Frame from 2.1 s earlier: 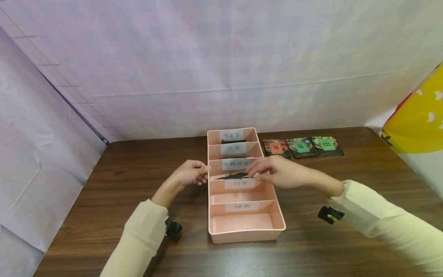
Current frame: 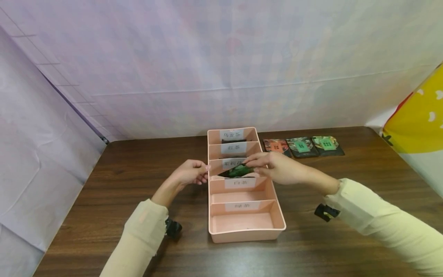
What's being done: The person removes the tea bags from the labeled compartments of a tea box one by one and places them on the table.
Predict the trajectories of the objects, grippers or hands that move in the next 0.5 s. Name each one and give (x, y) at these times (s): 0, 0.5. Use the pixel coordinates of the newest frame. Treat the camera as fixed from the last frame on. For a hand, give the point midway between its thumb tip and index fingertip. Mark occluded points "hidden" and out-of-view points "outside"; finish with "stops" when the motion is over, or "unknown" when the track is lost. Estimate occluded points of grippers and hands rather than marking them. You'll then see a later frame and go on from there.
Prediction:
right hand: (256, 167) (261, 158)

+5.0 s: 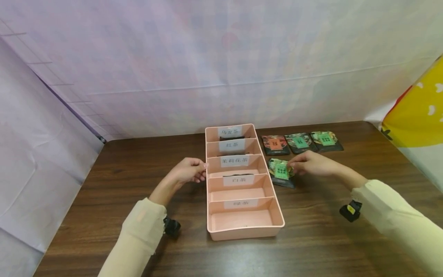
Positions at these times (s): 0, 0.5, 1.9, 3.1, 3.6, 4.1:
right hand: (294, 164) (290, 172) (282, 152) (256, 173) (255, 175) (259, 167)

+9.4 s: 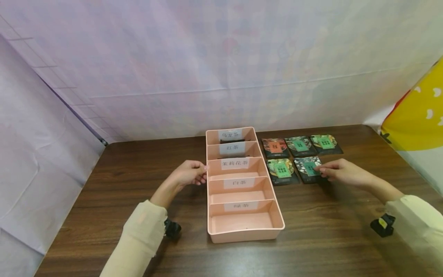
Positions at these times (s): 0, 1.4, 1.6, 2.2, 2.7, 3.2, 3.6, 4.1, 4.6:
right hand: (321, 169) (294, 149) (288, 149) (271, 147) (259, 151) (254, 153) stops

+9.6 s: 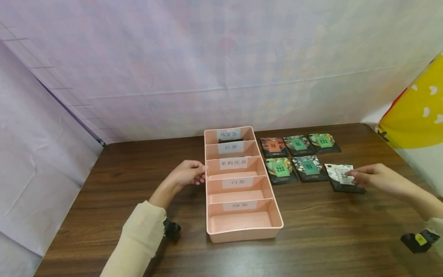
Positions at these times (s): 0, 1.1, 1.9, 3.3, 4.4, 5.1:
white and black tea bag: (345, 178) (339, 167) stops
right hand: (352, 172) (345, 166) (333, 155) (281, 143) (250, 156) (252, 155)

